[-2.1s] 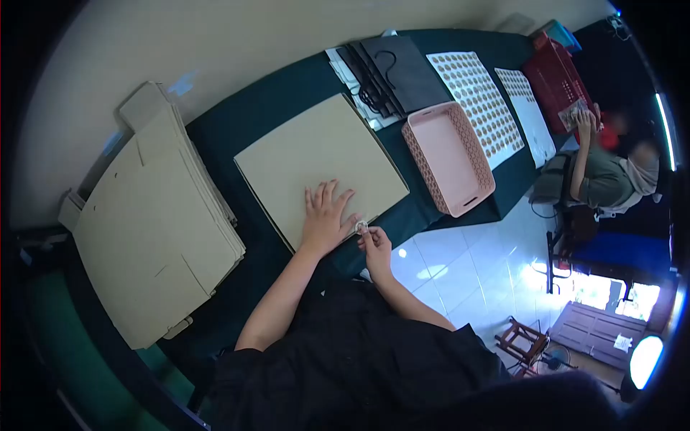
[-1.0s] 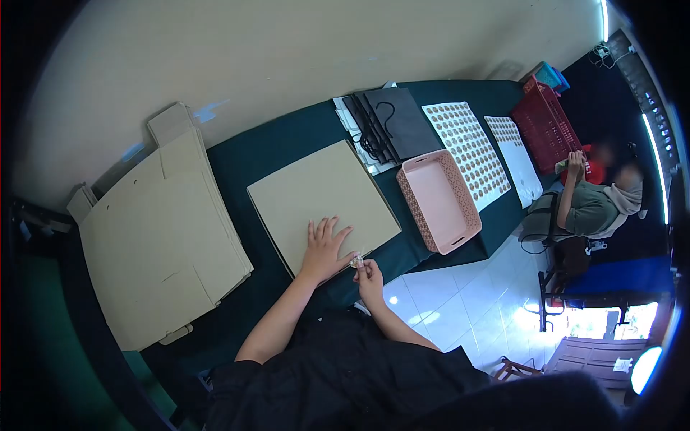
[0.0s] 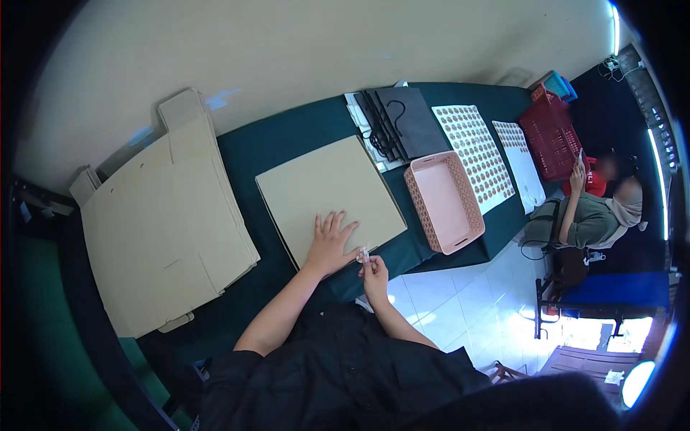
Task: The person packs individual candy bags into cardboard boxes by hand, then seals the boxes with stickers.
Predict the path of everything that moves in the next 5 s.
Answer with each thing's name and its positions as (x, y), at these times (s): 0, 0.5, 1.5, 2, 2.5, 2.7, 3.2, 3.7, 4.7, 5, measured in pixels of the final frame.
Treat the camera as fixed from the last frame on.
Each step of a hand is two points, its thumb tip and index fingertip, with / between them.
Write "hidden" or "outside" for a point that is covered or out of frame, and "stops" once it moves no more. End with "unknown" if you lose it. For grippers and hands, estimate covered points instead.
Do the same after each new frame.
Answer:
closed brown cardboard box: (330, 203) (330, 203) (330, 203) (330, 203) (330, 203) (330, 203) (330, 203) (330, 203) (346, 231) (335, 304)
round logo sticker: (362, 255) (363, 254) (365, 257) (360, 257) (366, 256) (361, 253) (364, 253) (363, 256) (389, 284) (393, 346)
left hand: (362, 250)/(357, 223) (362, 250)/(357, 223) (370, 258)/(361, 224) (361, 256)/(361, 224) (366, 256)/(361, 223) (362, 254)/(361, 222) (367, 254)/(360, 223) (365, 255)/(360, 227) (327, 293)/(314, 285) (342, 369)/(328, 360)
right hand: (365, 258)/(363, 263) (365, 257)/(361, 260) (377, 254)/(369, 257) (359, 252)/(365, 262) (366, 258)/(373, 265) (361, 253)/(367, 259) (382, 235)/(383, 252) (367, 244)/(375, 261) (406, 256)/(413, 241) (403, 309)/(408, 287)

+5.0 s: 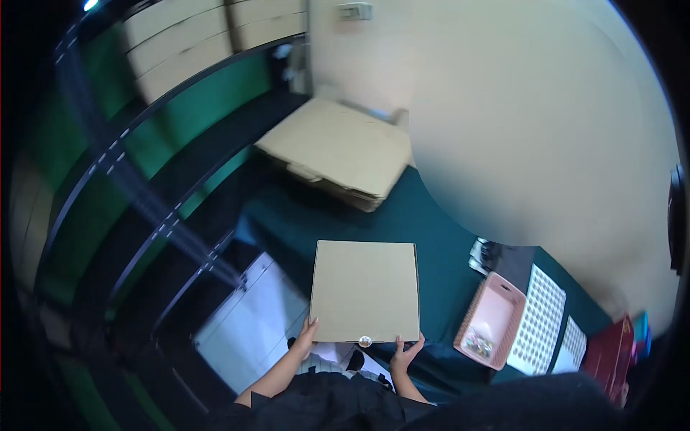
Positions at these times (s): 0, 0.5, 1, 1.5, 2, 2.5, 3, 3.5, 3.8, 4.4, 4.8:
closed brown cardboard box: (365, 291) (210, 297) (88, 253) (76, 199) (70, 184) (70, 184) (70, 184) (70, 184) hidden hidden hidden
round logo sticker: (365, 342) (214, 351) (93, 330) (59, 219) (50, 177) (50, 177) hidden hidden hidden hidden hidden
foldable cardboard box blank: (340, 148) (340, 148) (340, 148) (340, 148) (340, 148) (340, 148) (340, 148) (340, 148) (343, 153) (343, 151) (340, 134)
left hand: (316, 318)/(313, 312) (179, 353)/(176, 343) (80, 379)/(72, 353) (48, 280)/(52, 273) (39, 232)/(33, 236) (167, 194)/(163, 182) (228, 171)/(229, 160) (265, 148)/(263, 148) (268, 146)/(259, 144) (270, 132)/(266, 131) (272, 102)/(271, 99)
right hand: (399, 336)/(417, 329) (257, 330)/(270, 313) (145, 295)/(157, 259) (97, 186)/(102, 160) (94, 166)/(90, 149) (261, 161)/(261, 159) (344, 240)/(345, 235) (395, 212)/(396, 210) (381, 193)/(392, 191) (388, 197)/(393, 195) (387, 197)/(390, 197)

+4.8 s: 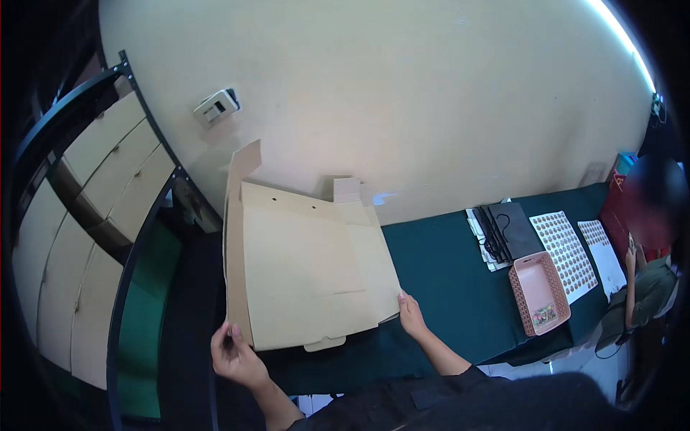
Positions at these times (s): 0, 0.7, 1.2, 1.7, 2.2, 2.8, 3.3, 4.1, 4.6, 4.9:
foldable cardboard box blank: (305, 269) (413, 234) (472, 284) (453, 280) (446, 284) (440, 288) (440, 293) (443, 285) (449, 294) (444, 287)
left hand: (232, 329)/(225, 323) (372, 328)/(354, 319) (431, 320)/(435, 313) (436, 331)/(425, 314) (437, 346)/(436, 343) (423, 357)/(423, 358) (419, 357)/(418, 362) (419, 359)/(415, 361) (423, 369)/(428, 366) (420, 373)/(426, 370)
right hand: (401, 295)/(398, 289) (486, 287)/(485, 281) (529, 296)/(533, 284) (518, 291)/(519, 273) (513, 302)/(517, 280) (502, 295)/(504, 277) (500, 305)/(503, 287) (511, 288)/(501, 288) (520, 270)/(514, 269) (536, 221)/(519, 213)

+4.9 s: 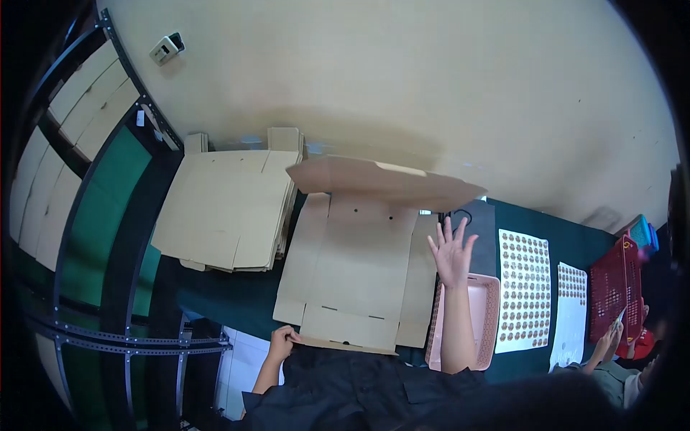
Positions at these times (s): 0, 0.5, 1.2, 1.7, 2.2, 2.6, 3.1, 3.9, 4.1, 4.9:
left hand: (289, 340)/(295, 340) (304, 330)/(295, 307) (295, 317)/(296, 307) (289, 293)/(297, 291) (312, 301)/(321, 307) (303, 313)/(310, 315) (320, 245)/(322, 234) (324, 217)/(311, 203) (321, 222)/(314, 211) (313, 224)/(310, 214)
right hand: (479, 239)/(460, 219) (405, 309)/(417, 294) (381, 336)/(389, 320) (374, 356)/(381, 346) (385, 348)/(385, 330) (310, 322)/(314, 300) (307, 331)/(314, 333) (316, 335)/(317, 325) (316, 334)/(319, 321) (317, 340)/(319, 327)

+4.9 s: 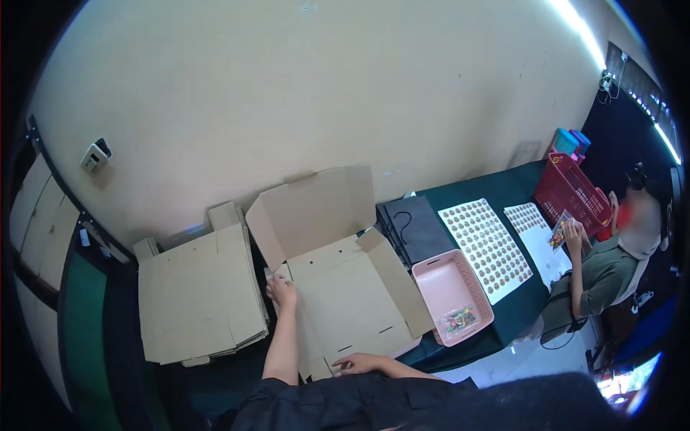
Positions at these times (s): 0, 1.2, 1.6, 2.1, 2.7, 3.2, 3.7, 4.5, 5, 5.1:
foldable cardboard box blank: (339, 292) (335, 292) (339, 291) (343, 287) (347, 291) (352, 293) (340, 292) (335, 286) (348, 297) (347, 295)
left hand: (281, 282)/(275, 274) (299, 353)/(290, 335) (318, 357)/(293, 339) (319, 355)/(308, 329) (308, 352)/(307, 348) (327, 346)/(323, 346) (309, 361)/(318, 337) (307, 371)/(304, 340) (320, 360)/(323, 354) (321, 360)/(324, 354)
right hand: (339, 375)/(333, 366) (392, 354)/(387, 348) (395, 351)/(391, 350) (395, 362)/(387, 359) (405, 342)/(409, 338) (407, 337)/(407, 334) (381, 336)/(386, 334) (410, 348)/(403, 339) (417, 333)/(418, 326) (431, 334)/(416, 331)

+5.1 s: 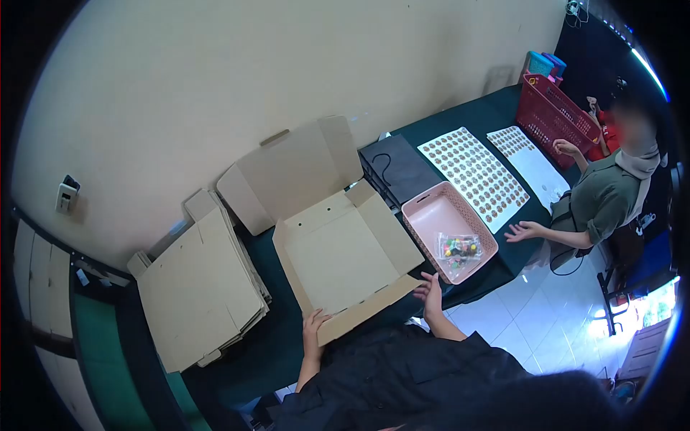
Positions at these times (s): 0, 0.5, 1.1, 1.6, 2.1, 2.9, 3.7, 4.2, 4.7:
foldable cardboard box blank: (337, 250) (332, 266) (328, 262) stops
clear bag of colorful candy: (459, 247) (459, 247) (459, 247) (459, 247) (456, 237) (317, 300) (317, 307) (317, 310) (322, 305)
left hand: (328, 324)/(330, 318) (322, 343)/(324, 332) (334, 337)/(321, 317) (338, 335)/(338, 325) (306, 311)/(306, 303) (333, 293)/(333, 283) (320, 295)/(330, 292) (325, 298)/(330, 289) (351, 304)/(333, 284)
right hand: (435, 274)/(420, 275) (413, 271)/(391, 276) (371, 309)/(373, 279) (374, 298)/(371, 291) (459, 248)/(462, 235) (340, 295)/(337, 290) (347, 288)/(338, 297) (346, 287)/(340, 302) (347, 290)/(345, 292)

